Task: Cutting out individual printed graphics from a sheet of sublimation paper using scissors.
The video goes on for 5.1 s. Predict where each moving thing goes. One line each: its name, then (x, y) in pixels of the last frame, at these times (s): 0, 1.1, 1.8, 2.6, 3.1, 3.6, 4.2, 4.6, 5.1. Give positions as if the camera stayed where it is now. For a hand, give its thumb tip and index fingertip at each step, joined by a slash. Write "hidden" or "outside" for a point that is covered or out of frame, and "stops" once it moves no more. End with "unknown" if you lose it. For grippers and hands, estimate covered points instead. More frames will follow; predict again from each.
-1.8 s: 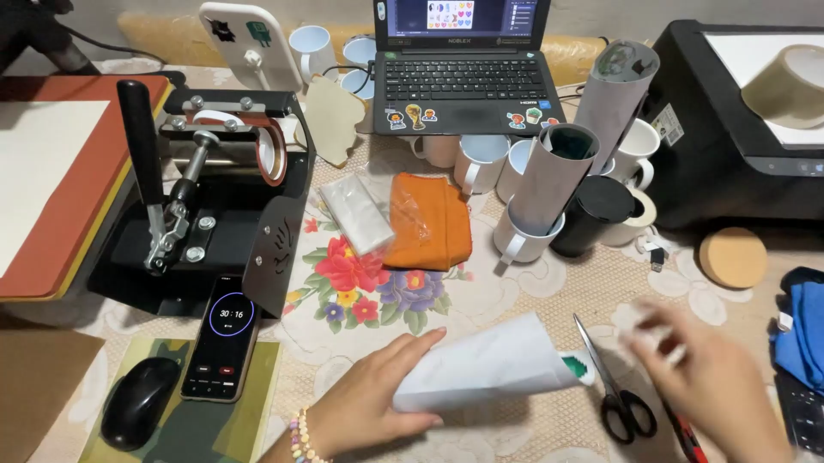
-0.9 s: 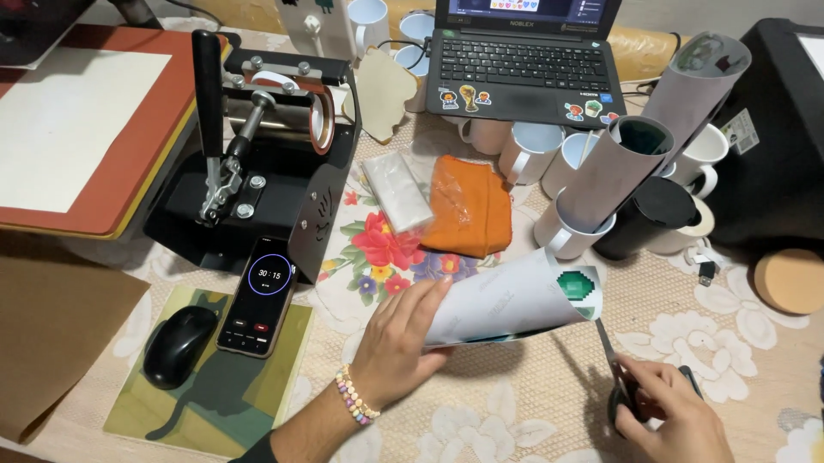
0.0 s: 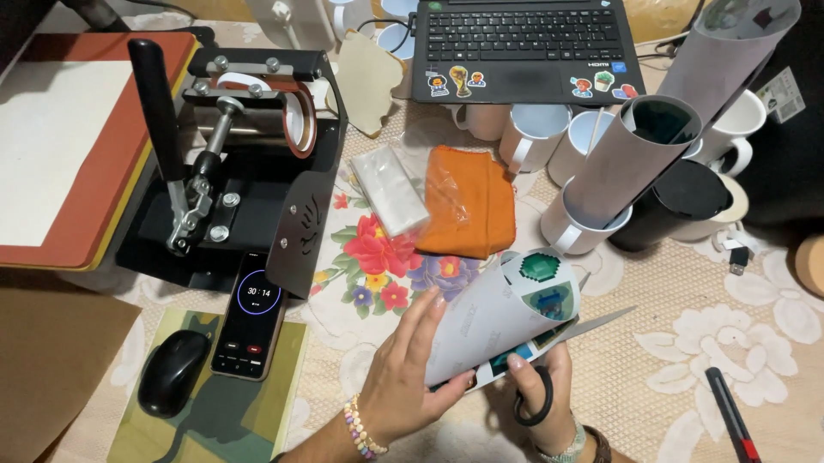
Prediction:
curled sheet of sublimation paper with Minecraft prints: (496, 319) (441, 298) (458, 320) (433, 310) (421, 312) (435, 315) stops
black-handled scissors: (547, 350) (520, 330) (552, 369) (535, 364) (553, 401) (556, 432) (548, 423) stops
left hand: (471, 373)/(439, 302) (412, 325)/(381, 262) (418, 340)/(452, 321) (527, 335)/(518, 305) (530, 339)/(500, 313) (560, 366)/(520, 334) (557, 362)/(519, 331) (554, 353)/(524, 330) (554, 348)/(528, 332)
right hand: (516, 350)/(523, 320) (473, 355)/(490, 317) (513, 387)/(528, 356) (497, 389)/(508, 350) (525, 425)/(539, 419) outside (535, 451)/(549, 456) (535, 446)/(549, 456) (548, 448)/(550, 455)

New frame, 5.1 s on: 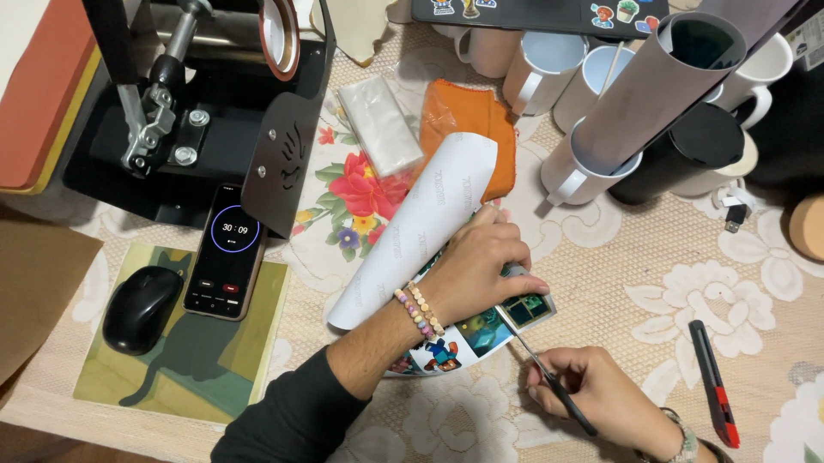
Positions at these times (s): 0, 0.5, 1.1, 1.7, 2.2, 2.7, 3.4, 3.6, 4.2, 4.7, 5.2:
curled sheet of sublimation paper with Minecraft prints: (425, 255) (425, 255) (426, 255) (428, 258) (428, 258) (429, 259) (429, 265) (429, 264) (444, 323) (509, 414) (548, 443)
black-handled scissors: (539, 364) (542, 366) (542, 365) (530, 355) (532, 356) (533, 358) (532, 359) (530, 357) (533, 364) (566, 398) hidden
left hand: (548, 293)/(522, 277) (550, 295)/(524, 278) (550, 295)/(521, 280) (550, 299)/(526, 284) (550, 299)/(525, 284) (551, 300)/(526, 285) (556, 312)/(528, 296) (555, 311)/(527, 296) (486, 285)/(512, 300) (516, 337)/(614, 363) (489, 369)/(639, 417)
right hand: (532, 389)/(533, 395) (530, 390)/(538, 400) (531, 391)/(539, 401) (521, 382)/(520, 382) (524, 383)/(525, 387) (522, 384)/(524, 388) (512, 371)/(539, 390) (511, 370)/(539, 391) (529, 391)/(531, 396) (552, 409)/(571, 412) (590, 441)/(556, 413)

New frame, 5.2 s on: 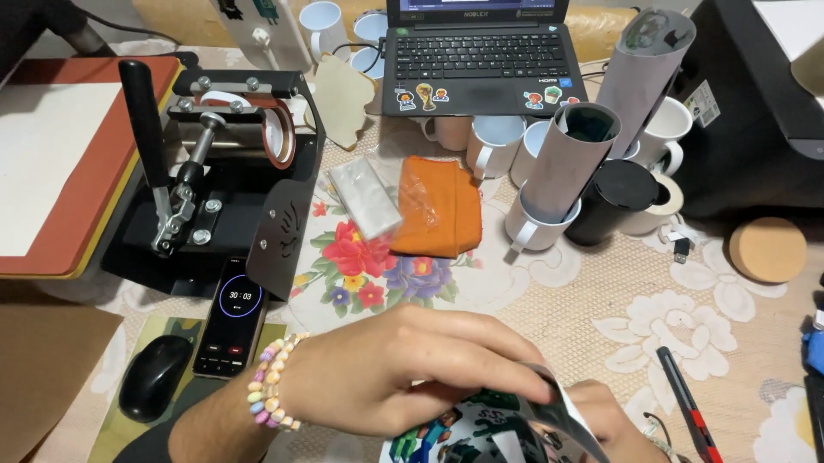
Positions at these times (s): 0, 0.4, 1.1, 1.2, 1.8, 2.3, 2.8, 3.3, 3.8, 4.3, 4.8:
curled sheet of sublimation paper with Minecraft prints: (483, 431) (474, 430) (465, 419) (465, 416) (463, 418) (452, 418) (448, 402) (444, 393) (448, 386) (445, 395) (473, 382)
black-handled scissors: hidden hidden hidden hidden hidden (527, 429) (524, 415) (518, 402) (516, 390) (516, 388) (568, 389)
small square green printed cutout: hidden hidden hidden hidden hidden hidden hidden hidden (521, 335) (504, 320) (506, 310)
left hand: (441, 381)/(540, 399) (429, 396)/(538, 392) (440, 387)/(527, 386) (441, 383)/(523, 385) (436, 379)/(515, 384) (448, 383)/(511, 379) (444, 360)/(506, 357) (444, 351)/(505, 344) (451, 344)/(503, 331) (446, 339)/(490, 308) (457, 317)/(499, 262)
right hand: (555, 456)/(533, 439) (557, 455)/(540, 438) (551, 440)/(528, 430) (558, 443)/(526, 430) (553, 447)/(522, 428) (552, 439)/(529, 439) (524, 433)/(517, 416) (519, 432)/(506, 395) (505, 403)/(504, 410) (502, 397)/(521, 415) (537, 422)/(552, 398)

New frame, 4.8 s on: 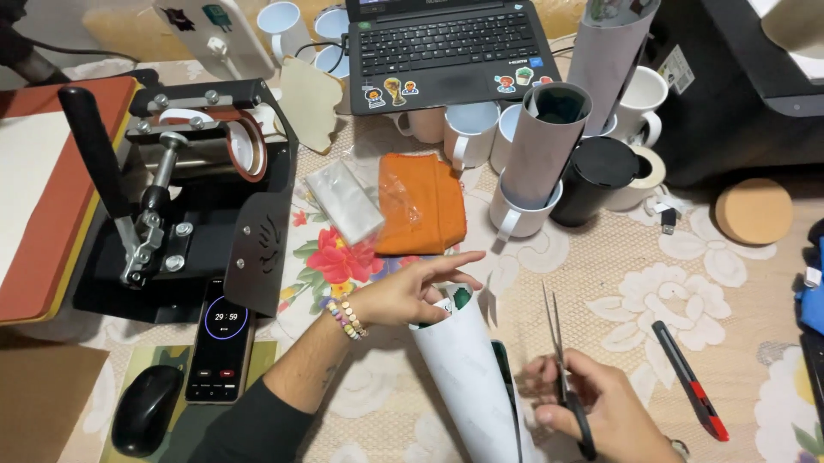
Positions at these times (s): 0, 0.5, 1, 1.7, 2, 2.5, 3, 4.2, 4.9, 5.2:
curled sheet of sublimation paper with Minecraft prints: (466, 379) (445, 402) (421, 379) (355, 324) (390, 335) (416, 348) (400, 334) (420, 314) (403, 361) (402, 360)
black-handled scissors: (563, 376) (531, 382) (481, 338) (474, 300) (580, 300) (492, 333) (487, 343) (560, 361) (516, 383) (520, 375)
small square green printed cutout: (492, 304) (461, 324) (461, 324) (466, 333) (543, 308) (561, 293) stops
left hand: (444, 315)/(481, 255) (427, 342)/(448, 312) (311, 418)/(313, 292) (363, 374)/(358, 314) (409, 391)/(372, 307) (403, 411)/(371, 312) (392, 373)/(388, 329) (327, 342)/(341, 309) (350, 242)/(338, 220) (348, 344)/(344, 321)
right hand: (534, 413)/(548, 386) (503, 404)/(513, 387) (467, 373)/(469, 349) (475, 327)/(479, 317) (569, 323)/(580, 312) (456, 367)/(460, 334) (459, 370)/(469, 339) (523, 377)/(527, 340) (482, 413)/(495, 387) (487, 401)/(498, 376)

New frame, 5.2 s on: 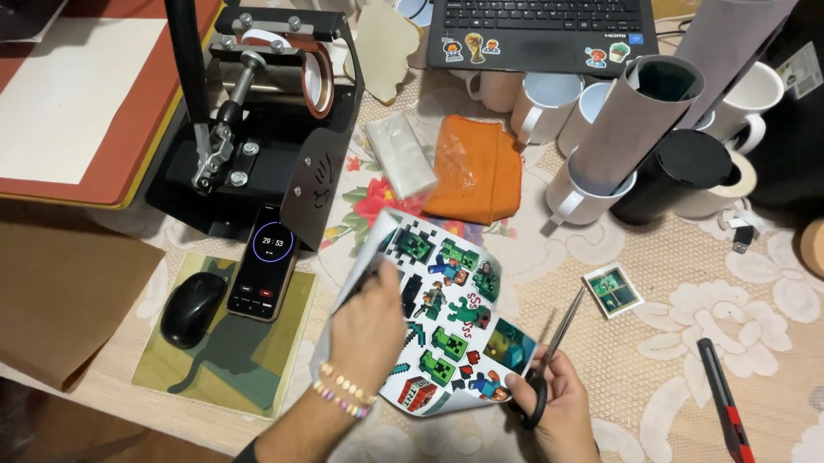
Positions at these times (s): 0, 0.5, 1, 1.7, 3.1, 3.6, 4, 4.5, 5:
curled sheet of sublimation paper with Minecraft prints: (431, 319) (417, 348) (454, 369) (470, 382) (490, 398) (490, 396) (488, 393) stops
black-handled scissors: (546, 360) (544, 371) (571, 384) (614, 433) (598, 449) (593, 448) stops
left hand: (384, 292)/(384, 270) (414, 296)/(409, 219) (463, 339)/(493, 277) (499, 335)/(467, 330) (587, 400)/(570, 357) stops
right hand: (507, 376)/(523, 356) (505, 385)/(522, 366) (529, 395)/(554, 386) (566, 447)/(596, 432) outside outside outside outside outside

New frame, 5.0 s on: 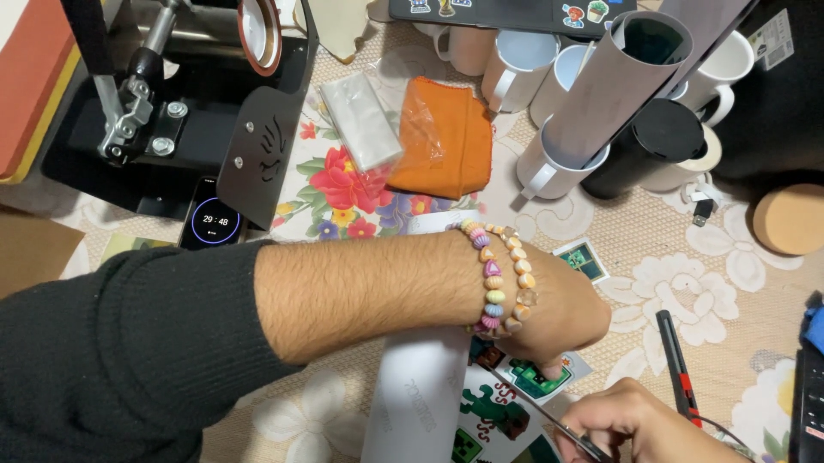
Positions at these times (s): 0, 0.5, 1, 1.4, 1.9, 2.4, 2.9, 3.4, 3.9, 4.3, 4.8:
curled sheet of sublimation paper with Minecraft prints: (455, 376) (460, 382) (459, 384) (460, 381) (481, 370) (518, 371) (517, 392) (505, 384) (506, 384) (508, 386) (505, 393)
black-handled scissors: (556, 422) (552, 419) (550, 419) (556, 415) (580, 408) (610, 389) (647, 425) (636, 398) (656, 399) (641, 394) (644, 404)
left hand: (550, 381)/(535, 339) (558, 386)/(545, 348) (559, 385)/(551, 346) (566, 383)/(549, 344) (603, 360)/(596, 322) (560, 274)/(662, 338) (536, 335)/(683, 357) (516, 334)/(668, 356) (500, 319)/(680, 365) (500, 323)/(677, 371) (498, 330)/(675, 379)
right hand: outside outside outside (551, 457)/(579, 461) (555, 425)/(567, 439) (592, 411)/(592, 404) (623, 445)/(577, 421) (671, 459)/(616, 367) (663, 456)/(611, 420) (645, 434)/(662, 421) (638, 434)/(649, 426)

